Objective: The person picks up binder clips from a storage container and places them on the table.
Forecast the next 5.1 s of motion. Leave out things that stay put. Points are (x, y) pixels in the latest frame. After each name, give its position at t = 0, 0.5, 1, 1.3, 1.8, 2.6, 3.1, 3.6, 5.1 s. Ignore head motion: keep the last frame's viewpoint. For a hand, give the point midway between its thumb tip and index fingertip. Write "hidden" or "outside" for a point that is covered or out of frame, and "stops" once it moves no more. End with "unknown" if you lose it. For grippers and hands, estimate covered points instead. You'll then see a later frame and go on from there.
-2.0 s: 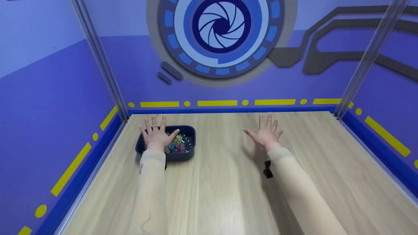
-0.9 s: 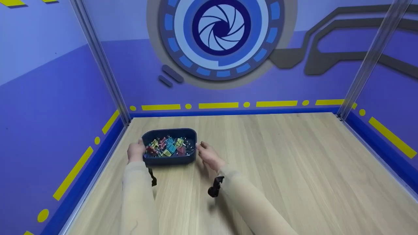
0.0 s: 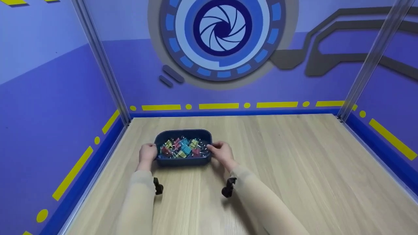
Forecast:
dark blue plastic container: (184, 147) (204, 151) (222, 154) (230, 157) (233, 161) stops
teal binder clip: (186, 149) (186, 149) (186, 149) (186, 149) (186, 149) (186, 149) (186, 149) (186, 149) (234, 159)
left hand: (158, 150) (178, 152) (196, 156) (203, 159) (206, 166) (204, 159) stops
right hand: (212, 148) (234, 151) (253, 155) (261, 157) (266, 159) (266, 160) (266, 160) (249, 153) (241, 160)

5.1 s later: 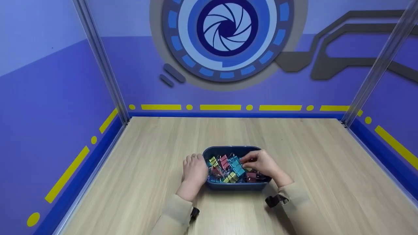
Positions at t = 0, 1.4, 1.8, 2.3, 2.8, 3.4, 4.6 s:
teal binder clip: (238, 168) (269, 146) (276, 154) (274, 159) stops
right hand: (243, 166) (278, 146) (283, 152) (281, 157) (281, 157) (281, 150) (249, 167)

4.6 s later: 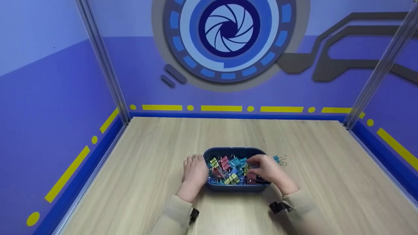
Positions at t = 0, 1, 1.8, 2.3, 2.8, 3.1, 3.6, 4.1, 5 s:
yellow binder clip: (246, 168) (246, 168) (248, 164) (249, 157) (248, 158) (248, 154) (251, 151) (269, 145) (293, 155)
right hand: (250, 168) (250, 169) (254, 163) (256, 156) (254, 161) (255, 158) (260, 153) (277, 146) (300, 155)

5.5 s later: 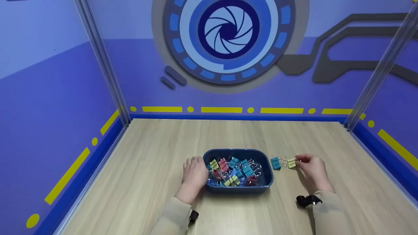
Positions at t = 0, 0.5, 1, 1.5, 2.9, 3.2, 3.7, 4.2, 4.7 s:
teal binder clip: (247, 170) (247, 170) (247, 170) (247, 170) (247, 170) (248, 170) (250, 167) (256, 162) (272, 156)
right hand: (297, 162) (297, 162) (291, 153) (263, 160) (255, 170) (255, 169) (258, 166) (265, 160) (281, 154)

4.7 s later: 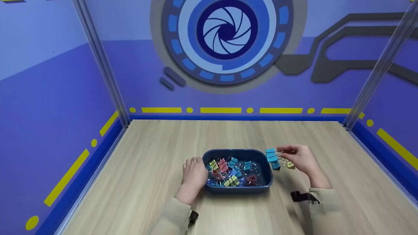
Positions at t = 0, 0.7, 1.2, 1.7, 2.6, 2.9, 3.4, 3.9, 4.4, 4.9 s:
teal binder clip: (271, 155) (281, 165) (278, 174) stops
pink binder clip: (251, 180) (251, 180) (251, 180) (251, 180) (251, 180) (251, 180) (251, 180) (248, 178) (247, 172) (246, 176)
right hand: (281, 154) (289, 163) (285, 172) (286, 174) (272, 160) (264, 165) (262, 175) (260, 175) (250, 169) (257, 172)

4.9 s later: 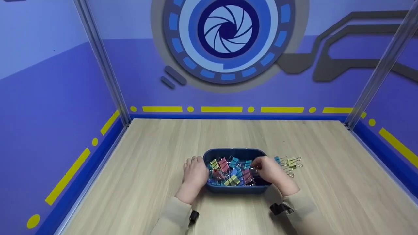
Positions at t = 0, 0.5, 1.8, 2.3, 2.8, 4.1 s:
pink binder clip: (247, 176) (247, 176) (277, 157) (296, 164) (301, 173) (298, 174)
right hand: (258, 171) (255, 178) (284, 157) (303, 164) (309, 173) (300, 160)

